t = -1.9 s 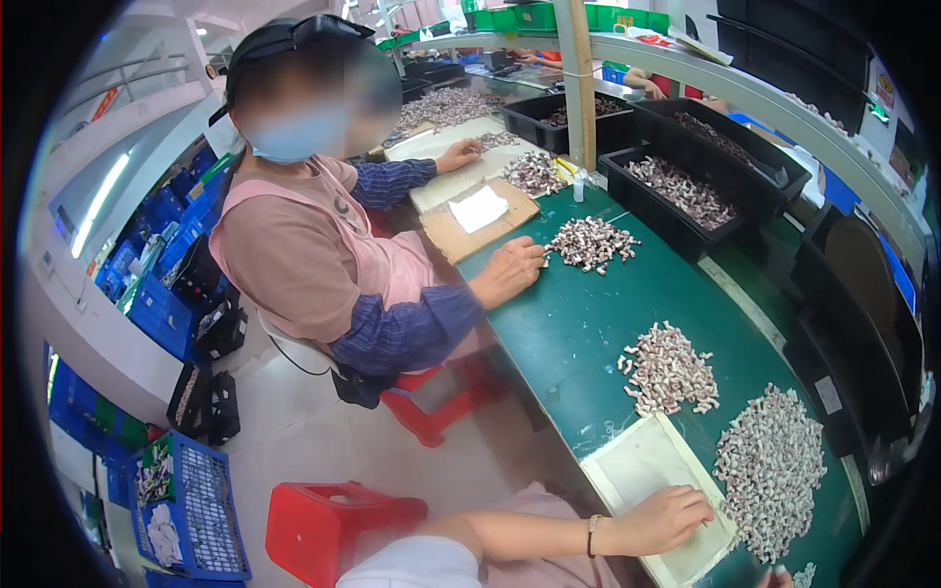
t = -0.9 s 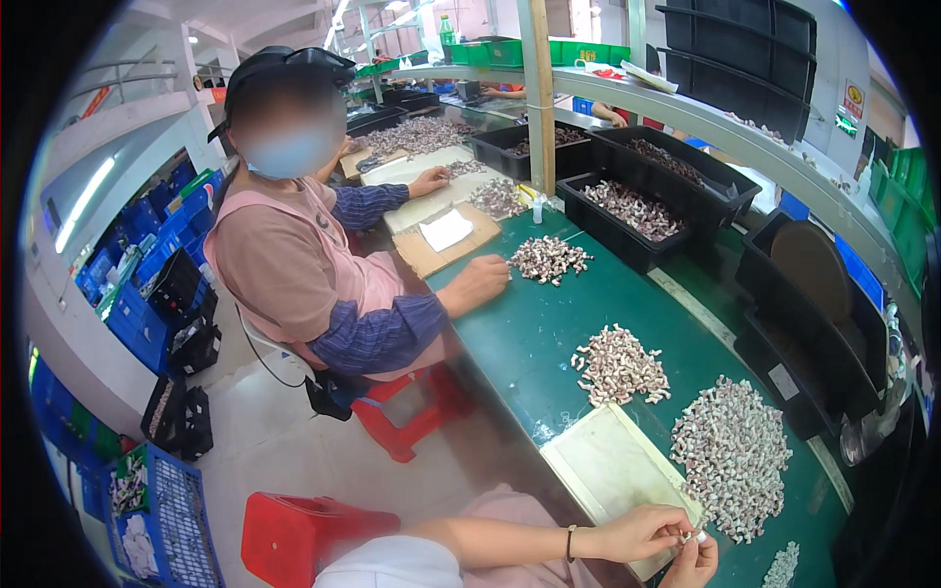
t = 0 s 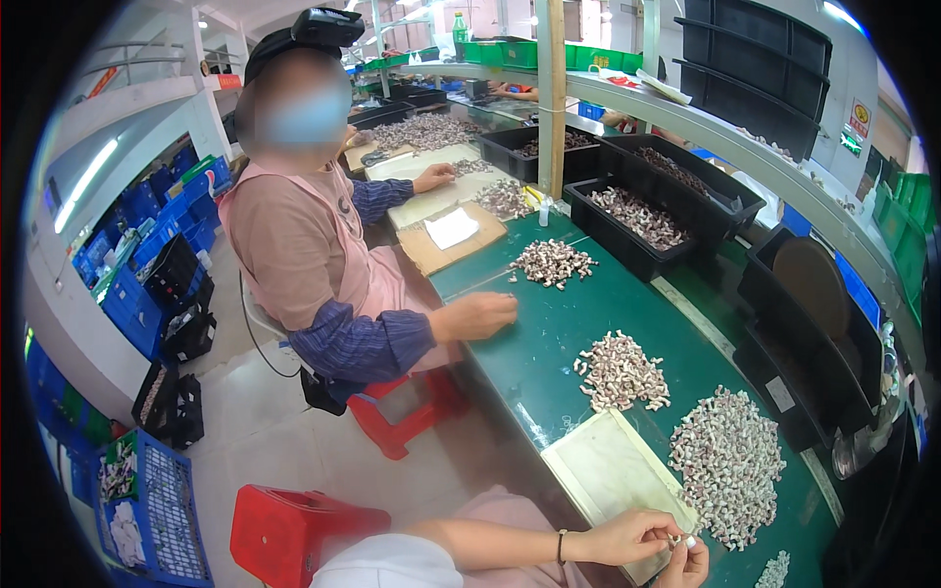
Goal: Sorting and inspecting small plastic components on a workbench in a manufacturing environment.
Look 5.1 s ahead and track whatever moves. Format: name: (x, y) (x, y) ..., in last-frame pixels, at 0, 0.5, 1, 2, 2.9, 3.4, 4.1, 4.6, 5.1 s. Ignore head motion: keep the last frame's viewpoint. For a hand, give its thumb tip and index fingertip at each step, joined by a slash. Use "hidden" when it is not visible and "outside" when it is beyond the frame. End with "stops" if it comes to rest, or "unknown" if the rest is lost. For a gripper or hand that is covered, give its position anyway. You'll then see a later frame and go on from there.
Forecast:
small beige plastic part: hidden hidden hidden hidden (648, 493) (660, 525) (676, 543) (667, 547) (657, 546)
left hand: (665, 545)/(675, 538) (664, 547)/(669, 541) (617, 471)/(631, 463) (626, 408)/(632, 404) (644, 496)/(646, 487) (652, 524)/(659, 519) (662, 549)/(678, 537) (655, 554)/(665, 543) (644, 549)/(668, 538)
right hand: (681, 542)/(679, 540) (668, 546)/(685, 538) (689, 528)/(702, 518) (748, 586)/(753, 586) (740, 575)/(741, 573) (678, 547)/(687, 543) (672, 554)/(683, 550) (661, 554)/(675, 555) (654, 551)/(667, 551)

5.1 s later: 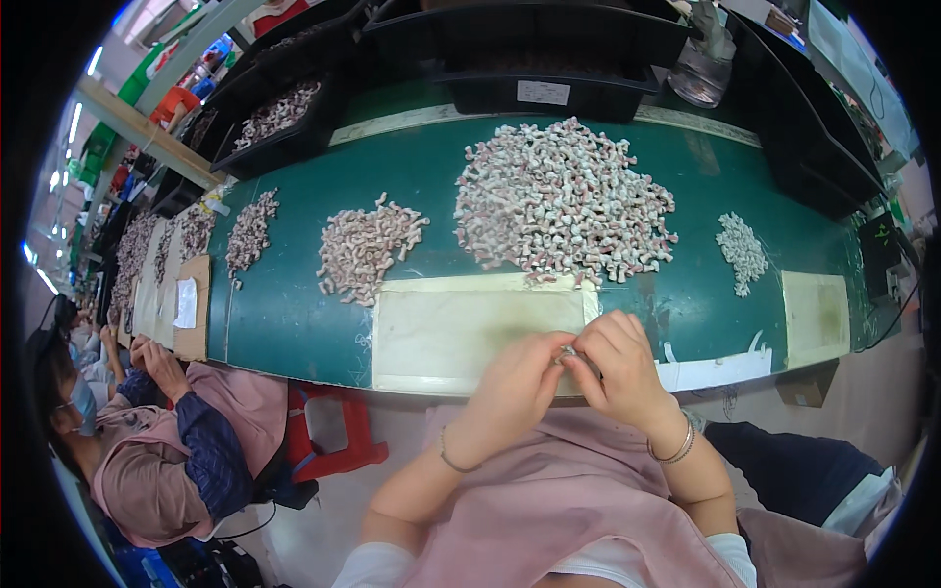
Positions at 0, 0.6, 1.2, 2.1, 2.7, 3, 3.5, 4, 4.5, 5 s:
small beige plastic part: hidden hidden (465, 306) (520, 330) (580, 328) (581, 334) (576, 342) (576, 348) hidden hidden
left hand: (556, 366)/(563, 338) (393, 258)/(387, 254) (462, 313)/(466, 298) (513, 338)/(525, 321) (568, 350)/(573, 322) (570, 350)/(575, 325) (567, 351)/(569, 334) (559, 356)/(564, 334) (540, 356)/(546, 339) (544, 357)/(554, 344)
right hand: (569, 357)/(582, 346) (644, 282)/(650, 265) (715, 270)/(720, 266) (694, 298)/(698, 295) (591, 344)/(592, 332) (592, 342)/(592, 332) (573, 364)/(589, 346) (576, 362)/(594, 344) (624, 256)/(635, 237) (723, 248)/(729, 247)

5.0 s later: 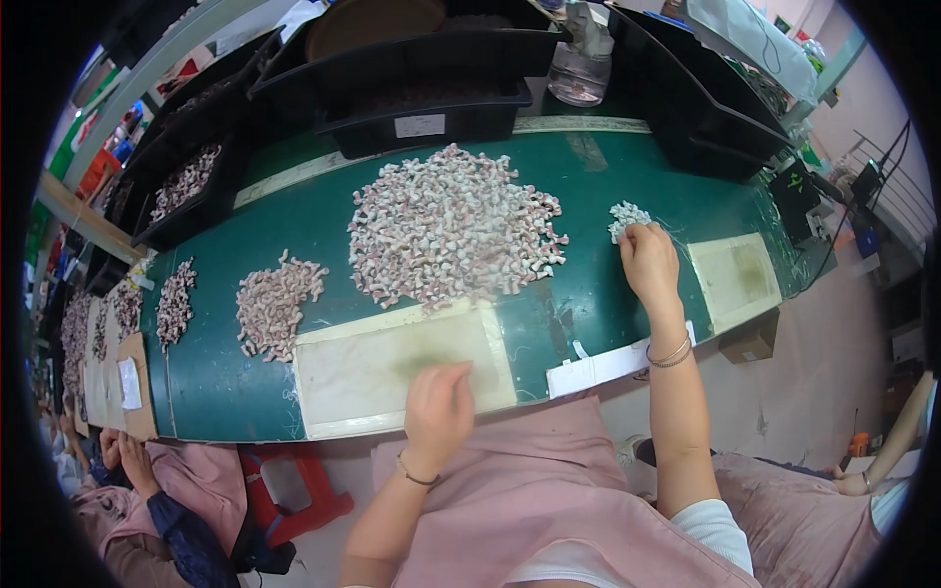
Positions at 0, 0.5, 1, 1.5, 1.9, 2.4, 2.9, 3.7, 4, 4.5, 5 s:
small beige plastic part: hidden hidden hidden (332, 300) (387, 356) hidden hidden hidden hidden (483, 342) (497, 344)
small white plastic part: hidden hidden hidden hidden hidden hidden hidden hidden hidden (525, 358) (506, 355)
left hand: (461, 380)/(466, 366) (417, 352)/(418, 335) (321, 293)/(319, 283) (325, 311)/(328, 300) (383, 361)/(384, 353) (385, 340)/(379, 327) (371, 352)/(364, 333) (380, 358)/(379, 344) (383, 352)/(378, 338) (475, 357)/(476, 341) (502, 371)/(485, 339)
right hand: (624, 239)/(630, 236) (618, 253)/(621, 253) (616, 271)/(611, 263) (616, 273)/(614, 264) (616, 276)/(614, 272) (322, 359)/(320, 348) (414, 460)/(407, 447) (428, 444)/(424, 436) (434, 428)/(435, 417) (535, 360)/(526, 349) (512, 353)/(505, 341)

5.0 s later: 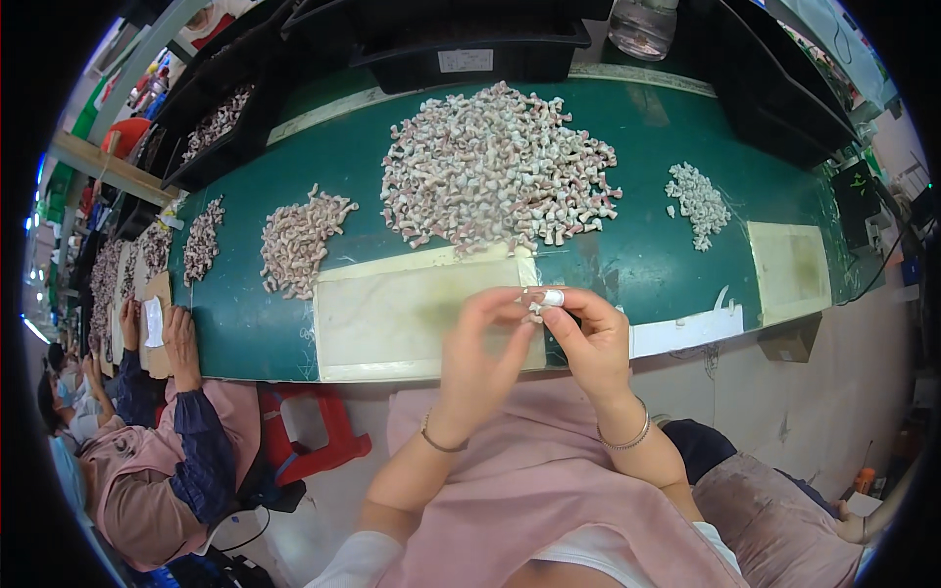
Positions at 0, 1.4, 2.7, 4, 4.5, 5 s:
small beige plastic part: (526, 298) (525, 324) hidden hidden hidden hidden
left hand: (528, 329)/(514, 292) (515, 336)/(514, 312) (498, 356)/(498, 340) (521, 360)/(513, 322) (523, 366)/(508, 325) (463, 370)/(463, 353)
right hand: (542, 311)/(536, 297) (524, 340)/(526, 315) (518, 351)/(519, 334) (519, 351)/(528, 342) (520, 360)/(527, 349) (559, 263)/(573, 258)

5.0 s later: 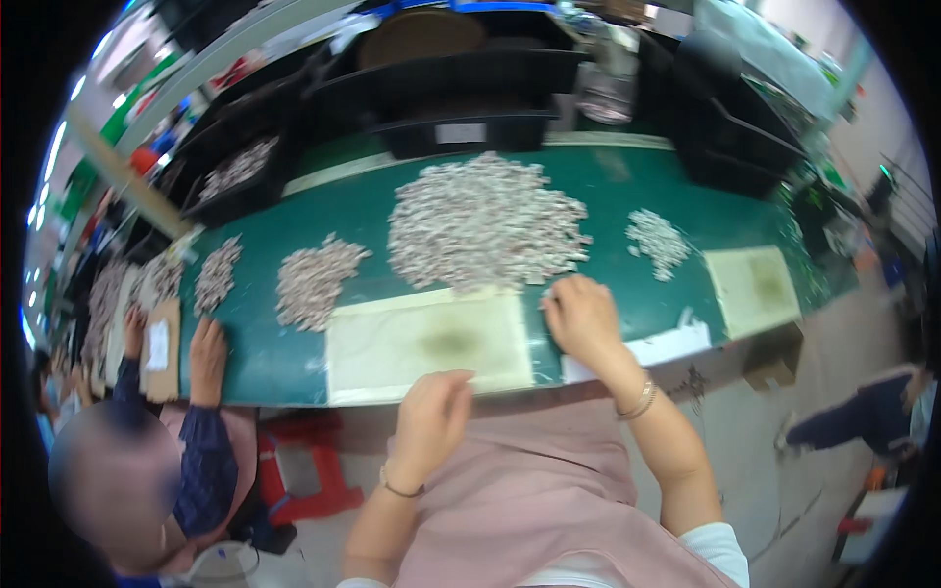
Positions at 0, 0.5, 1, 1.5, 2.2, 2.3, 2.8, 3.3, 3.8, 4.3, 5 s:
small beige plastic part: hidden hidden hidden (424, 319) (498, 321) (506, 319) (536, 326) (534, 329) (525, 332) hidden hidden
small white plastic part: hidden hidden hidden (632, 274) (592, 297) (585, 300) (546, 321) (538, 334) hidden hidden hidden
left hand: (468, 390)/(468, 374) (350, 281)/(356, 262) (355, 281)/(355, 275) (419, 325)/(414, 317) (492, 328)/(492, 316) (500, 329)/(499, 318) (524, 336)/(525, 321) (527, 343)/(526, 325) (512, 345)/(515, 327) (408, 320)/(409, 303) (391, 297)/(393, 285)
right hand: (548, 302)/(560, 297) (620, 283)/(628, 285) (637, 254)/(645, 251) (639, 280)/(638, 268) (622, 286)/(624, 282) (613, 290)/(614, 286) (556, 323)/(559, 312) (541, 339)/(543, 328) (523, 349)/(539, 330) (541, 275)/(545, 255) (643, 239)/(638, 229)

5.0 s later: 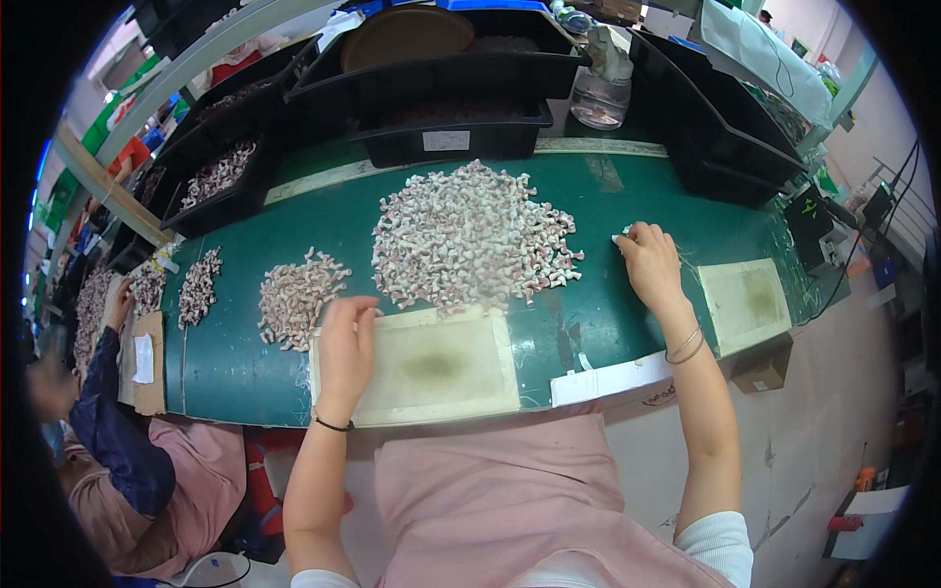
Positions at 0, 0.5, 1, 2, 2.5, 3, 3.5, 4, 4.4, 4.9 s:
small beige plastic part: (378, 312) (408, 332) (442, 354) (511, 346) (505, 358) (490, 353) hidden hidden hidden hidden
small white plastic part: hidden hidden hidden (518, 352) (510, 362) (494, 357) hidden hidden hidden hidden
left hand: (367, 318)/(369, 306) (374, 341)/(373, 332) (438, 361)/(439, 351) (504, 363)/(500, 338) (499, 372)/(498, 353) (482, 372)/(477, 338) (355, 331)/(359, 313) (344, 291)/(341, 288) (373, 308)/(368, 301) (383, 361)/(381, 354)
right hand: (629, 250)/(623, 240) (628, 258)/(631, 258) (594, 285)/(599, 279) (521, 350)/(519, 340) (508, 373)/(513, 355) (493, 371)/(499, 353) (516, 305)/(530, 298) (643, 254)/(645, 240) (637, 245)/(645, 231) (629, 259)/(633, 257)

